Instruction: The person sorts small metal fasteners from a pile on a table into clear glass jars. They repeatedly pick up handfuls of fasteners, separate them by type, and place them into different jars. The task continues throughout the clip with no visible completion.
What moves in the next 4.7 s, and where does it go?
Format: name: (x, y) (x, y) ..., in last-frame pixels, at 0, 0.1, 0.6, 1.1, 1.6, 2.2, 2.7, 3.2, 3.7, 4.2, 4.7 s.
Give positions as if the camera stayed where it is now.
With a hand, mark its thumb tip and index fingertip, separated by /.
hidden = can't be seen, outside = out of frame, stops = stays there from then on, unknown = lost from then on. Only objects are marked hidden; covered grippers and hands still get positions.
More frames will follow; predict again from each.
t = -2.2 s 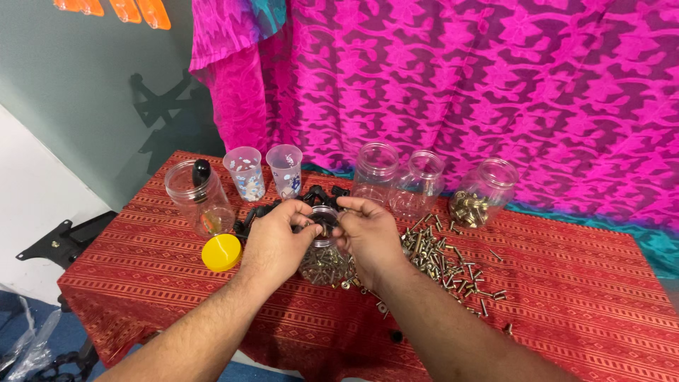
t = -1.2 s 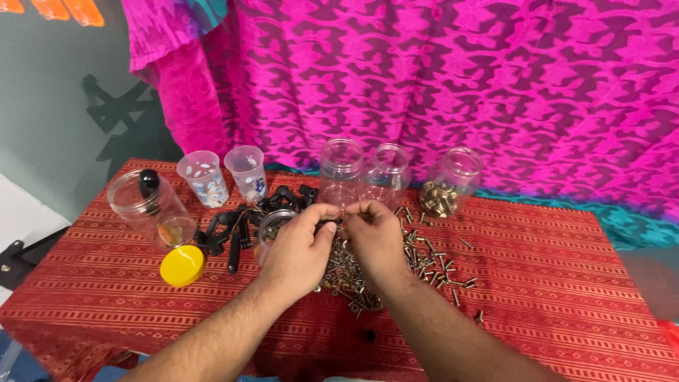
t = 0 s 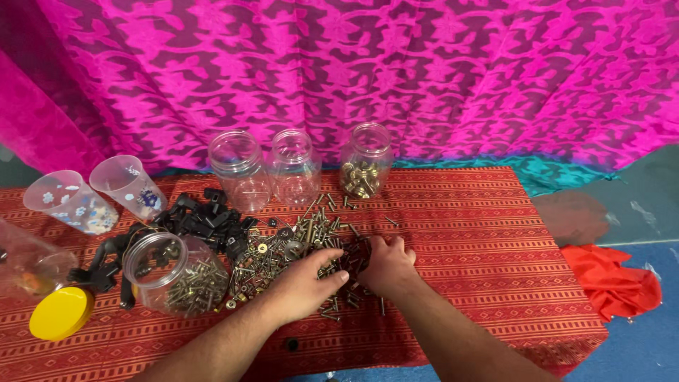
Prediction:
handful of brass-coloured screws: hidden hidden hidden (350, 266) (344, 250) (296, 249) (248, 255) (208, 258) (162, 261) (137, 264) (127, 257)
left hand: (348, 274)/(341, 250) (346, 270)/(341, 255) (339, 273)/(338, 259) (342, 273)/(338, 258) (330, 261)/(328, 239) (287, 243)/(291, 243) (238, 254)/(240, 244) (203, 246)/(199, 232) (135, 250)/(129, 247) (122, 258)/(121, 257) (102, 255)/(106, 250)
right hand: (356, 280)/(375, 240) (358, 285)/(371, 239) (349, 284)/(351, 240) (355, 274)/(353, 258) (347, 259)/(346, 251) (303, 229)/(289, 241) (256, 240)/(249, 236) (208, 251)/(199, 229) (155, 239)/(155, 240) (137, 260)/(140, 250) (132, 253)/(139, 250)

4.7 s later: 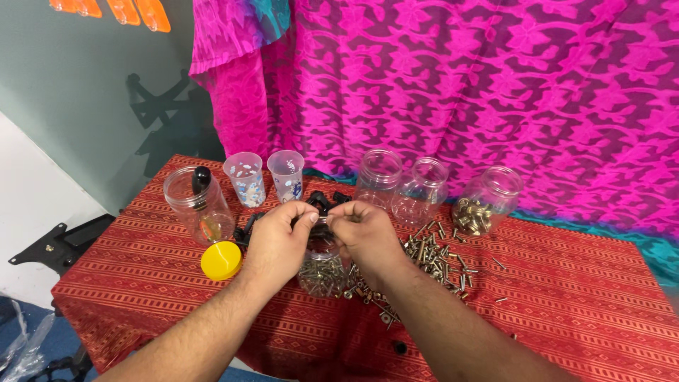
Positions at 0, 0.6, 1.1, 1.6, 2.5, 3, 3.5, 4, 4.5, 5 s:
handful of brass-coloured screws: (325, 222) (333, 223) (341, 225) (339, 228) (333, 224) (330, 231) hidden hidden hidden hidden
left hand: (313, 215)/(311, 213) (319, 232)/(310, 234) (329, 235)/(323, 229) (328, 237)/(323, 234) (333, 233)/(327, 222) (315, 234)/(313, 232) (336, 240)/(326, 237) (318, 232)/(309, 238) (309, 222)/(308, 225) (313, 219)/(310, 221)
right hand: (329, 220)/(331, 219) (346, 210)/(341, 207) (370, 187)/(327, 197) (363, 191)/(323, 201) (335, 209)/(340, 206) (347, 218)/(344, 208) (339, 210)/(335, 202) (346, 222)/(347, 211) (332, 221)/(319, 214) (334, 223)/(321, 217)

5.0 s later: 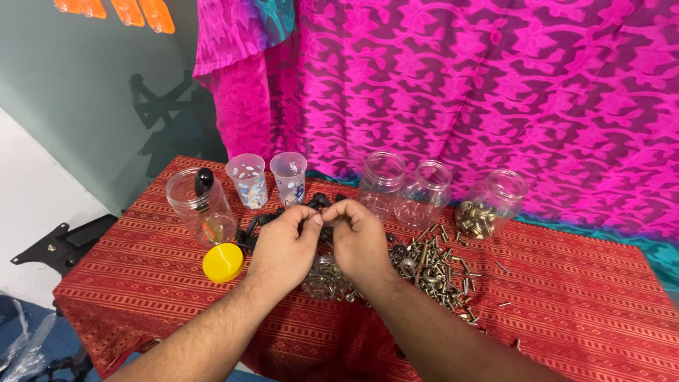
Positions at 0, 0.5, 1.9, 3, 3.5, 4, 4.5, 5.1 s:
handful of brass-coloured screws: hidden hidden (448, 282) (458, 270) (448, 242) (404, 228) (359, 228) (353, 226)
left hand: (317, 220)/(314, 222) (389, 229)/(391, 207) (425, 295)/(435, 269) (447, 274)/(440, 259) (445, 253)/(439, 237) (398, 241)/(394, 230) (330, 220)/(332, 216) (318, 225)/(318, 220)
right hand: (338, 224)/(325, 218) (406, 235)/(400, 229) (450, 303)/(460, 268) (469, 267)/(463, 258) (461, 229)/(449, 230) (414, 208)/(404, 202) (364, 209)/(363, 202) (337, 223)/(335, 224)

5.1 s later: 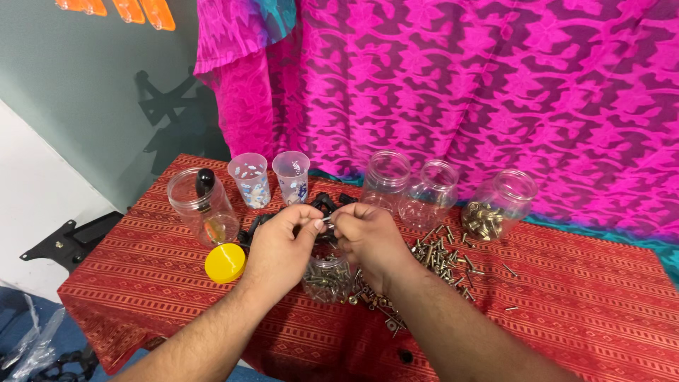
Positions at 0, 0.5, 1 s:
handful of brass-coloured screws: (352, 224) (347, 222) (332, 226)
left hand: (317, 223)/(317, 218) (319, 237)/(319, 225) (330, 243)/(322, 239)
right hand: (336, 221)/(335, 222) (375, 191)/(342, 198) (360, 199)/(321, 205)

